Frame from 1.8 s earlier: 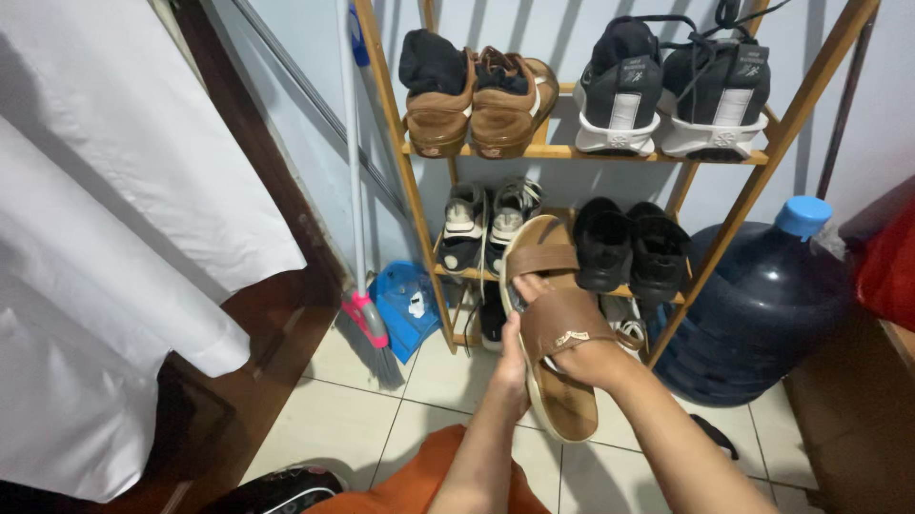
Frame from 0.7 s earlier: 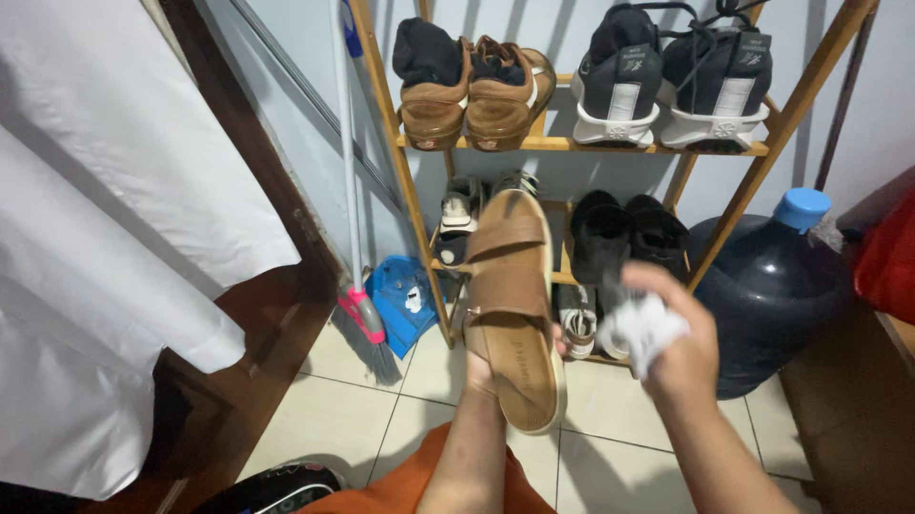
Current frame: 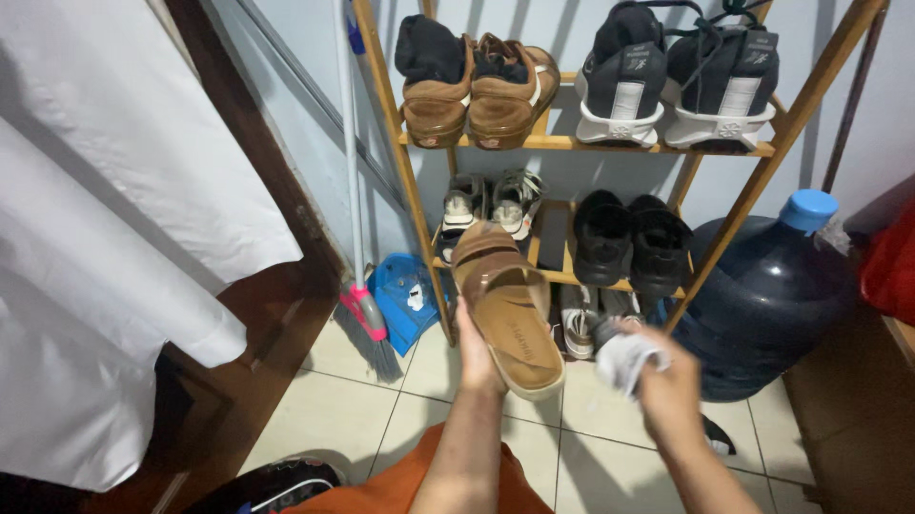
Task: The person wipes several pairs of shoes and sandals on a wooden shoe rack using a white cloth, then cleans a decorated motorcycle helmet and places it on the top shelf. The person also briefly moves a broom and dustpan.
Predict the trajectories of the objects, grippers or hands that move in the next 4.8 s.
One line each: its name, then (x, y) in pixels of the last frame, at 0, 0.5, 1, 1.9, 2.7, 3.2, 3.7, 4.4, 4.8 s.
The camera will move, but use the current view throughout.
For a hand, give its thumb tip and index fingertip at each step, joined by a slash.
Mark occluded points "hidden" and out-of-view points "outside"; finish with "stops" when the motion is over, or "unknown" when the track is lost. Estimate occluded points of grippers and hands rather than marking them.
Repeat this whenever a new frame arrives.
brown two-strap sandal: (505, 306) (540, 319) (524, 309) (544, 356) (514, 311) (515, 320) (540, 318) (501, 307) (521, 312)
white and dark sock-like cloth: (625, 356) (602, 342) (582, 330) (524, 300) (573, 300) (562, 310) (604, 380) (589, 381) (571, 358)
left hand: (460, 297)/(512, 285) (508, 298)/(537, 305) (484, 295)/(520, 285) (498, 317)/(534, 314) (469, 304)/(534, 296) (478, 299)/(528, 288) (497, 308)/(531, 306) (452, 305)/(500, 286) (471, 299)/(521, 285)
right hand: (623, 355)/(609, 326) (563, 326)/(565, 318) (606, 346)/(582, 319) (534, 316)/(509, 279) (587, 303)/(568, 271) (568, 315)/(552, 281) (608, 377)/(592, 352) (606, 392)/(583, 359) (579, 379)/(555, 339)

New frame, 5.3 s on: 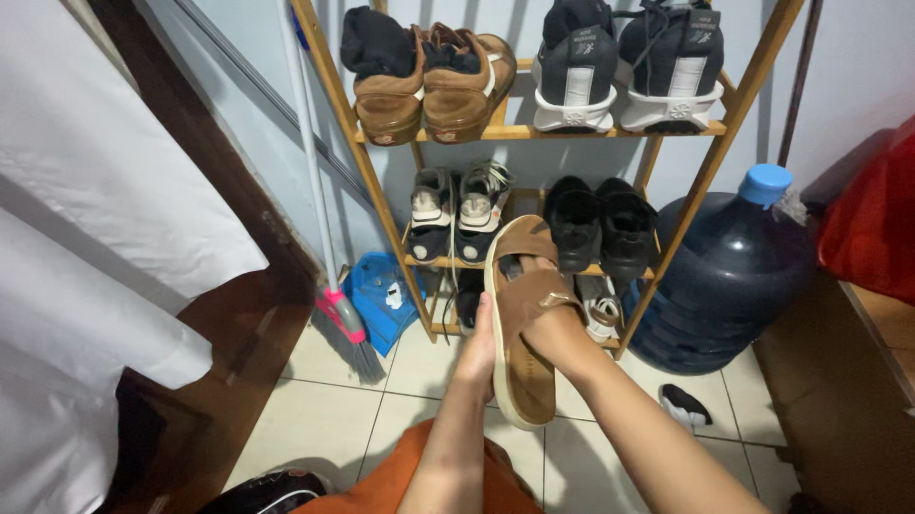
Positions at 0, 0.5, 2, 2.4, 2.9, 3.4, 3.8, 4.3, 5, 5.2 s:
brown two-strap sandal: (528, 317) (494, 306) (508, 320) (511, 299) (531, 301) (489, 290) (576, 353) (556, 322) (526, 330) (549, 344)
white and dark sock-like cloth: (532, 357) (518, 366) (590, 304) (580, 339) (523, 274) (546, 450) (571, 290) (625, 294) (593, 419) (593, 432)
left hand: (483, 295)/(522, 304) (449, 297)/(492, 284) (488, 322)/(523, 311) (478, 311)/(515, 292) (503, 311)/(520, 300) (456, 295)/(481, 284) (543, 318)/(560, 316) (513, 306)/(539, 309) (511, 307)/(502, 324) (515, 316)/(471, 325)
right hand: (512, 302)/(513, 268) (529, 393)/(510, 350) (593, 300)/(581, 289) (590, 328)/(574, 320) (521, 301)/(526, 265) (562, 433)/(532, 408) (575, 289)/(559, 267) (635, 297)/(625, 275) (601, 383)/(565, 390) (604, 398)/(586, 403)

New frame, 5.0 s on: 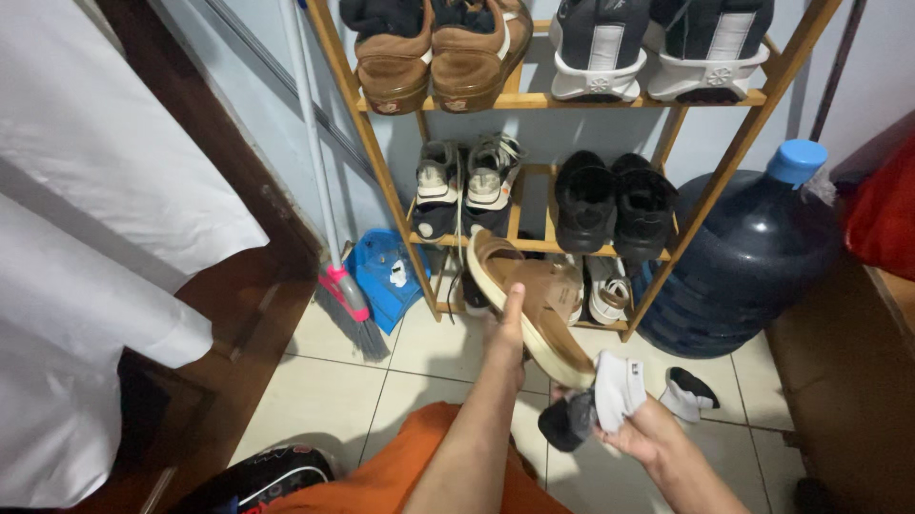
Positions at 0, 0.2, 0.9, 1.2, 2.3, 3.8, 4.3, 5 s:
brown two-strap sandal: (532, 307) (555, 321) (557, 278) (563, 279) (546, 281) hidden hidden hidden
brown two-strap sandal: hidden hidden (483, 394) (483, 394) (493, 355) (461, 301) (459, 303) (482, 305)
white and dark sock-like cloth: (600, 400) (597, 410) (559, 299) (562, 304) (537, 365) (534, 337) (518, 351) (497, 247)
left hand: (517, 284)/(506, 300) (521, 292)/(473, 300) (442, 288)/(450, 283) (446, 287)/(455, 282) (435, 292)/(449, 295) (426, 272)/(488, 240) (422, 274)/(485, 243) (451, 265)/(503, 246)
right hand: (610, 363)/(571, 369) (610, 376)/(591, 381) (561, 282)/(560, 280) (566, 286)/(565, 283) (541, 356)/(530, 350) (543, 339)/(533, 316) (532, 354)/(502, 314) (521, 306)/(495, 266)

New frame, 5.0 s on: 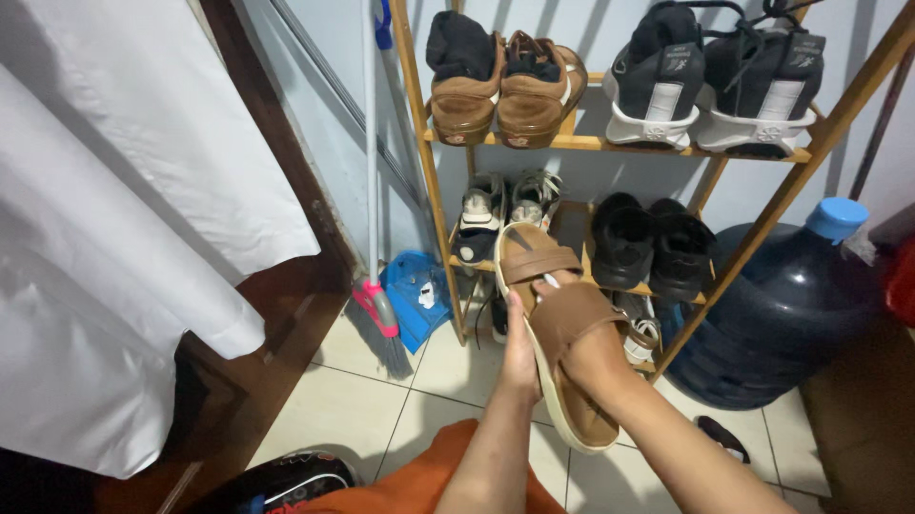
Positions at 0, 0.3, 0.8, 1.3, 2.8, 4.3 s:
brown two-strap sandal: (560, 328) (533, 309) (533, 306) (549, 322) (586, 356) (559, 347)
white and dark sock-like cloth: (550, 281) (571, 398) (556, 386) (553, 360) (589, 279) (576, 324)
left hand: (505, 293)/(553, 281) (478, 288)/(525, 273) (487, 300)/(537, 283) (489, 295)/(534, 284) (551, 314)/(573, 321) (523, 312)/(555, 301)
right hand: (568, 340)/(548, 299) (606, 432)/(556, 389) (557, 381)/(548, 367) (556, 362)/(548, 356) (595, 299)/(587, 268) (587, 343)/(569, 300)

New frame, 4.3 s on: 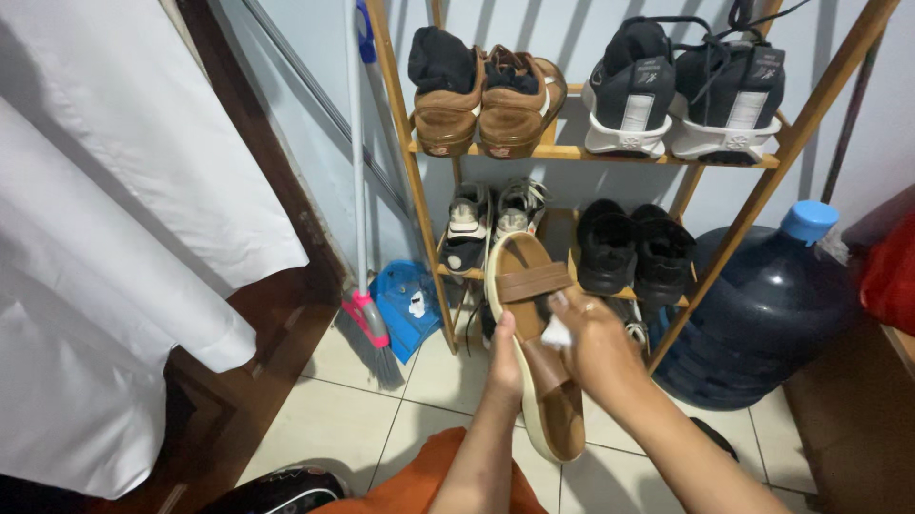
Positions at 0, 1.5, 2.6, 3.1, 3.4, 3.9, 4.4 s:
brown two-strap sandal: (535, 347) (510, 325) (564, 360) (569, 349) (547, 346) (518, 338) (516, 321)
white and dark sock-like cloth: (556, 326) (578, 379) (543, 261) (576, 236) (589, 263) (578, 336) (551, 359)
left hand: (506, 316)/(538, 304) (463, 301)/(498, 288) (545, 317)/(553, 321) (550, 328)/(557, 322) (507, 316)/(544, 307) (475, 308)/(503, 295) (482, 300)/(510, 288)
right hand: (568, 343)/(549, 302) (591, 386)/(572, 363) (542, 270)/(532, 246) (581, 246)/(565, 223) (584, 273)/(573, 255) (569, 341)/(562, 327) (568, 371)/(559, 339)

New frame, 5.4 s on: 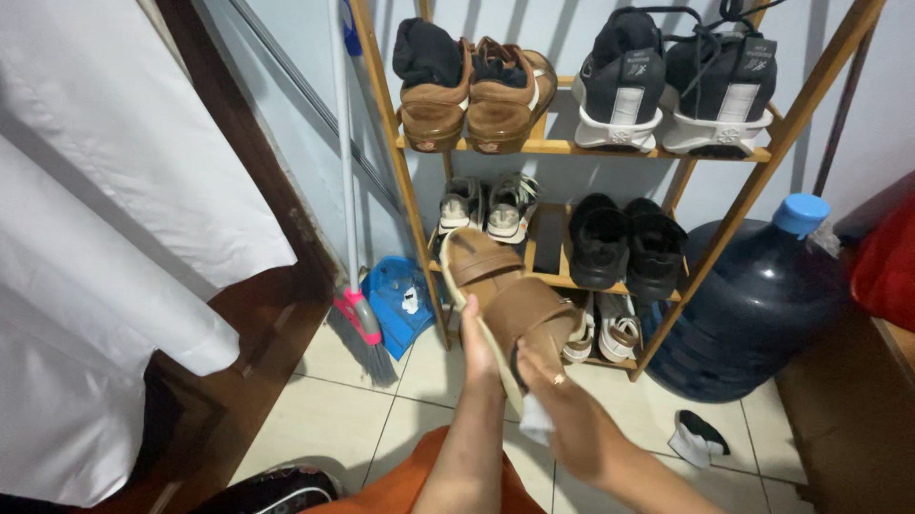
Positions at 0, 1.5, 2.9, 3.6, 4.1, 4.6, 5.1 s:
brown two-strap sandal: (512, 314) (606, 375) (607, 320) (616, 307) stops
white and dark sock-like cloth: (535, 417) (649, 454) (626, 349) (593, 381) (651, 425) (632, 459) (647, 453)
left hand: (468, 295)/(503, 284) (518, 309)/(523, 309) (533, 312)/(541, 313) (597, 382)/(575, 343) (588, 358)/(576, 345) (600, 354)/(594, 349) (600, 331)/(605, 340)
right hand: (554, 416)/(524, 356) (644, 431)/(637, 431) (633, 340)/(631, 342) (603, 381)/(584, 372) (657, 426)/(655, 415) (637, 468)/(638, 456) (661, 465)/(662, 461)

